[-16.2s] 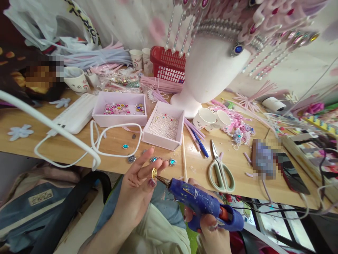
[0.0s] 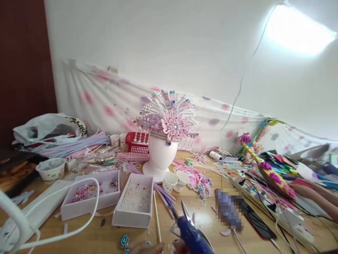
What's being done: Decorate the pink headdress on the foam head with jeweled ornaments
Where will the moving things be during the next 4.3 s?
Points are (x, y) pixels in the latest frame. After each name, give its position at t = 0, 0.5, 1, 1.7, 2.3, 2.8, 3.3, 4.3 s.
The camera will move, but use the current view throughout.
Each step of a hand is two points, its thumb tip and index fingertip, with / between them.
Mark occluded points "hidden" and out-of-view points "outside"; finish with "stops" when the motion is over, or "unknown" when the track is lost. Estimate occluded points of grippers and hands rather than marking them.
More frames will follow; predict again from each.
blue hot glue gun: hidden hidden (200, 249) outside outside outside outside outside
gold-backed turquoise gem: hidden hidden outside (159, 250) outside (155, 251) (155, 250) (157, 253)
silver filigree ornament base: hidden hidden outside (159, 251) outside (155, 253) stops

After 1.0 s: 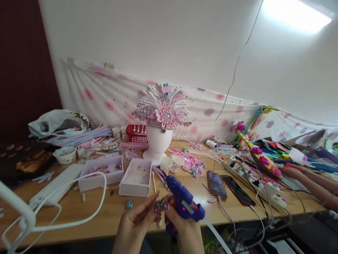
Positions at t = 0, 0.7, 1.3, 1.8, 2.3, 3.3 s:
blue hot glue gun: (183, 200) (194, 212) (195, 217) (191, 217) (189, 218) (188, 218)
gold-backed turquoise gem: (160, 205) (152, 196) (152, 200) (149, 197) stops
silver filigree ornament base: (160, 206) (152, 197) (152, 201) (149, 197) stops
left hand: (160, 204)/(158, 192) (154, 200)/(148, 196) (152, 201)/(144, 195) (151, 198)/(148, 191) (148, 196)/(151, 185) (150, 195)/(146, 185)
right hand: (164, 201)/(165, 205) (195, 210)/(180, 227) (197, 219)/(178, 235) (196, 217)/(177, 233) (186, 214)/(178, 217) (186, 217)/(181, 236)

